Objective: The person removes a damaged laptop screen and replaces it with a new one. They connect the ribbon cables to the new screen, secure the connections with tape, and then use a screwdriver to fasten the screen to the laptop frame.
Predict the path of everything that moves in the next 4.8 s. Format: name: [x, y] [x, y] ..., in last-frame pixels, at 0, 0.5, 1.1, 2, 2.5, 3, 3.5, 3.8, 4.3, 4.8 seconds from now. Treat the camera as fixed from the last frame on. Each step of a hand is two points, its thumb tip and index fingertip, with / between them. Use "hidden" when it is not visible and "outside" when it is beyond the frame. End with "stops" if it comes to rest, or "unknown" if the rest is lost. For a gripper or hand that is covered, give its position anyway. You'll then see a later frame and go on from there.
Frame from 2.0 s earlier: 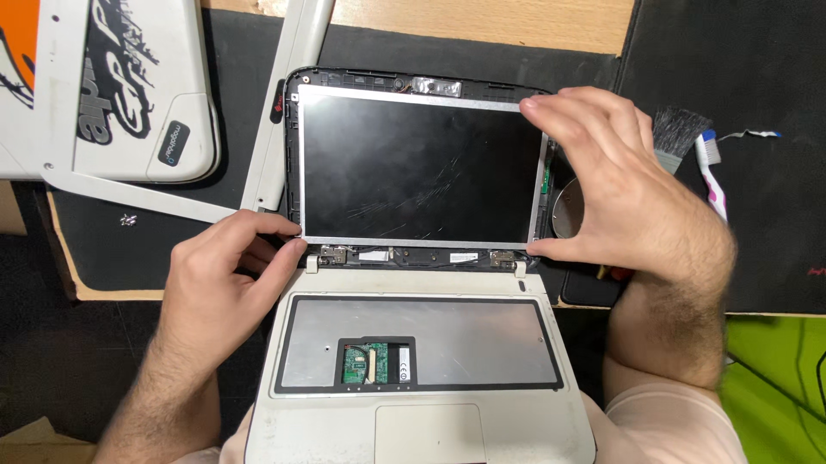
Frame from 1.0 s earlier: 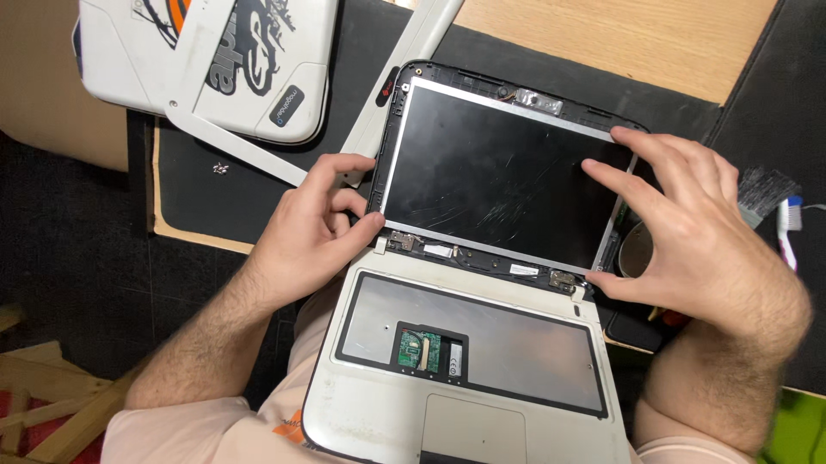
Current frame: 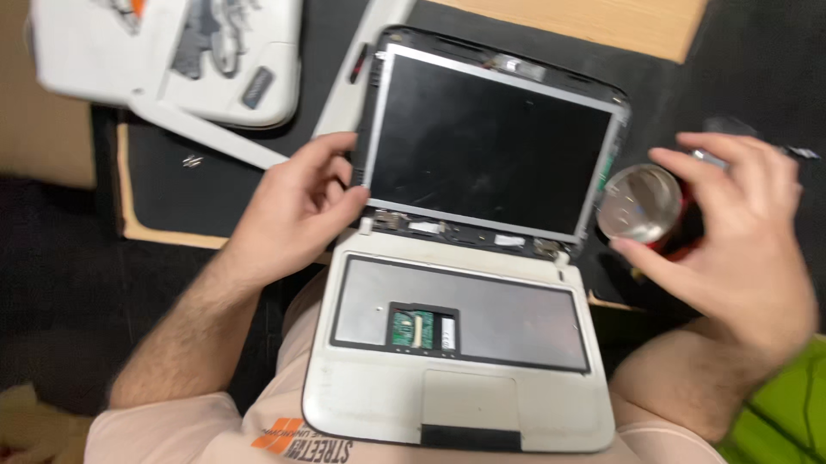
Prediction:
white laptop: [465, 250] [476, 237] [485, 222] [479, 223] [471, 240] [478, 241] [487, 238] stops
LCD screen panel: [485, 144] [506, 114] [503, 93] [508, 90] [518, 99] [529, 101] [530, 124] [530, 178] [485, 243] [484, 250]
left hand: [362, 193]/[359, 145] [369, 155]/[370, 103] [361, 143]/[360, 80] [367, 148]/[351, 79] [376, 159]/[349, 84] [376, 148]/[373, 82] [366, 157]/[371, 117] [354, 154]/[358, 141] [369, 215]/[369, 236] [401, 191]/[414, 170]
right hand: [618, 240]/[661, 156] [643, 195]/[712, 139] [632, 130]/[678, 78] [615, 154]/[686, 92] [631, 160]/[732, 88] [616, 159]/[686, 103] [634, 165]/[700, 142] [634, 186]/[657, 200] [553, 255]/[566, 235] [562, 240]/[548, 229]

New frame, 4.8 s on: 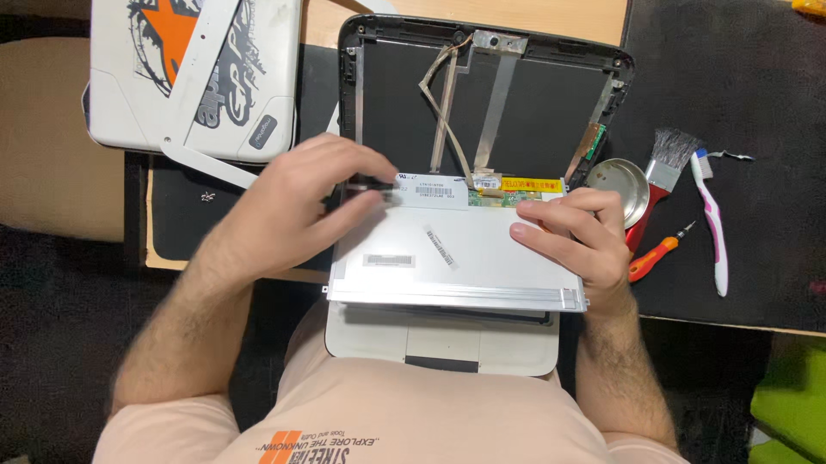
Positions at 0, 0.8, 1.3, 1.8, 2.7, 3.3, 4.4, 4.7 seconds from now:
LCD screen panel: [458, 245] [467, 238] [468, 201] [462, 171] [461, 112] [470, 107] [469, 113] [473, 118]
left hand: [380, 196]/[390, 180] [439, 231]/[448, 213] [410, 132]/[489, 170] [368, 32]/[490, 149] [381, 65]/[395, 28] [385, 36]/[358, 2] [366, 36]/[350, 27] [336, 95]/[308, 36]
right hand: [526, 232]/[512, 225] [540, 228]/[521, 220] [565, 218]/[535, 210] [555, 183]/[566, 165] [517, 192]/[542, 143] [520, 186]/[552, 120] [510, 189]/[524, 145] [514, 191]/[544, 142]

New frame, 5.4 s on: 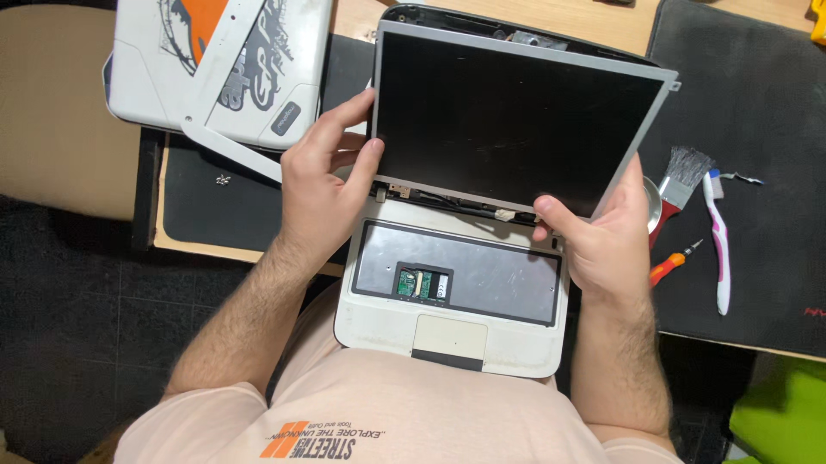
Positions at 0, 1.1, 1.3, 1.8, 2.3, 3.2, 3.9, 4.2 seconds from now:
white laptop: [465, 222] [459, 222] [463, 221] [473, 218] [471, 220] [471, 220] [471, 232] [457, 313]
LCD screen panel: [514, 124] [512, 127] [519, 125] [511, 122] [506, 124] [500, 124] [507, 123] [478, 221]
left hand: [374, 144]/[370, 96] [374, 171]/[371, 94] [378, 166]/[371, 91] [378, 164]/[369, 89] [378, 164]/[366, 92] [377, 166]/[362, 93] [369, 160]/[363, 83] [359, 250]/[357, 181]
right hand: [536, 200]/[593, 129] [539, 199]/[596, 163] [543, 195]/[608, 176] [612, 157]/[677, 113] [600, 176]/[663, 76] [577, 199]/[643, 143] [590, 209]/[636, 97] [566, 289]/[587, 189]

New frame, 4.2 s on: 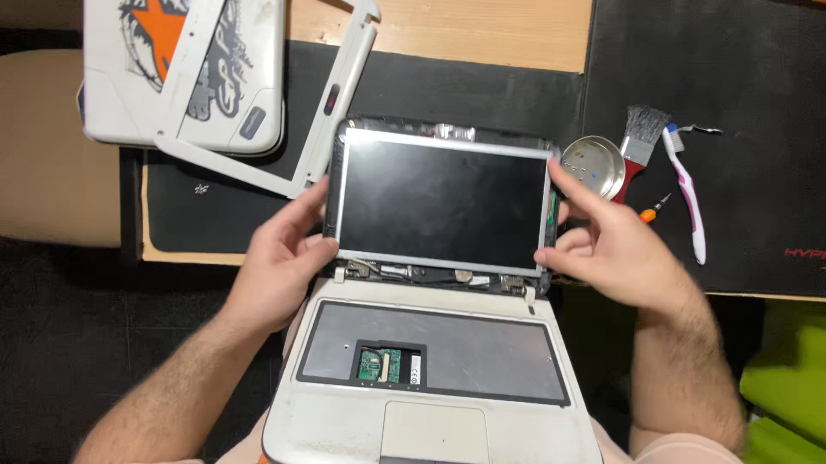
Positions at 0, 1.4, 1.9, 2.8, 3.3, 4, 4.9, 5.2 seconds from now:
white laptop: [439, 294] [436, 285] [435, 288] [438, 285] [401, 288] stops
LCD screen panel: [444, 201] [435, 205] [431, 210] [443, 206] [382, 212] stops
orange screwdriver: [650, 214] [650, 214] [650, 214] [645, 213] [624, 202] [517, 221] [505, 225] [503, 225]
left hand: [336, 243]/[328, 178] [344, 256]/[344, 157] [346, 252]/[353, 159] [349, 257]/[348, 162] [299, 248]/[295, 237] [200, 192]/[193, 189] [184, 198]/[183, 190] [192, 191]/[188, 184]
right hand: [541, 258]/[549, 161] [524, 266]/[522, 164] [522, 271]/[527, 165] [615, 220]/[630, 212] [652, 209]/[648, 184] [560, 231]/[544, 227] [549, 232]/[532, 226] [547, 232]/[530, 226]

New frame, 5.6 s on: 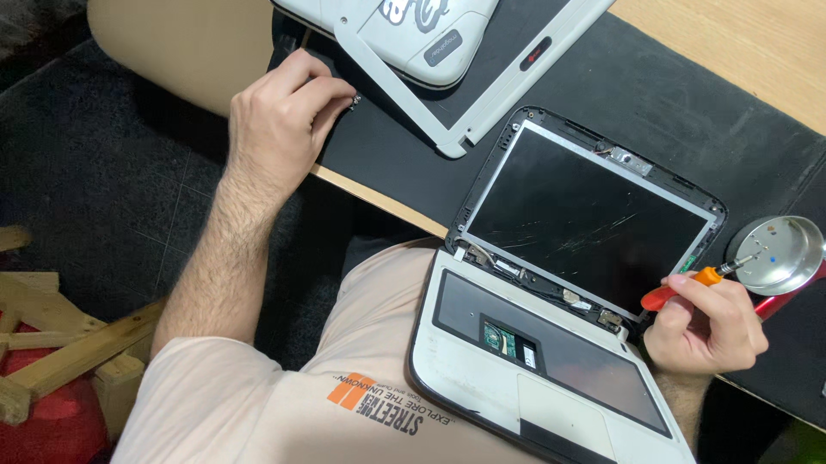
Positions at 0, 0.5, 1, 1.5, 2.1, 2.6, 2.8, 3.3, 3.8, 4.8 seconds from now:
left hand: [350, 89]/[345, 92] [357, 91]/[356, 86] [358, 89]/[351, 90] [353, 84]/[346, 89] [361, 95]/[355, 90] [352, 95]/[349, 90] [335, 82]/[346, 73] [350, 94]/[346, 82] stops

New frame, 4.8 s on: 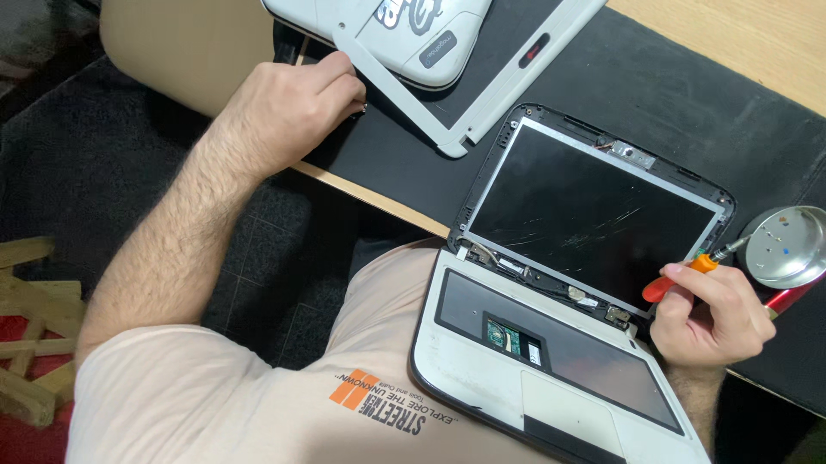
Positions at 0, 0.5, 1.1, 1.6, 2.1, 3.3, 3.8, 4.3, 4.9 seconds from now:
orange screwdriver: [692, 271] [692, 273] [693, 273] [693, 273] [704, 278] outside outside outside outside
left hand: [362, 97]/[344, 95] [357, 91]/[345, 93] [358, 92]/[338, 95] [475, 106]/[470, 97] [665, 113]/[685, 114] [726, 101]/[749, 83] [719, 133]/[758, 92] [717, 146]/[765, 106] [706, 155]/[716, 142]
right hand: [688, 281]/[674, 266] [692, 286]/[674, 268] [692, 284]/[675, 268] [699, 283]/[676, 266] [711, 285]/[687, 277] outside/[819, 112] outside outside outside

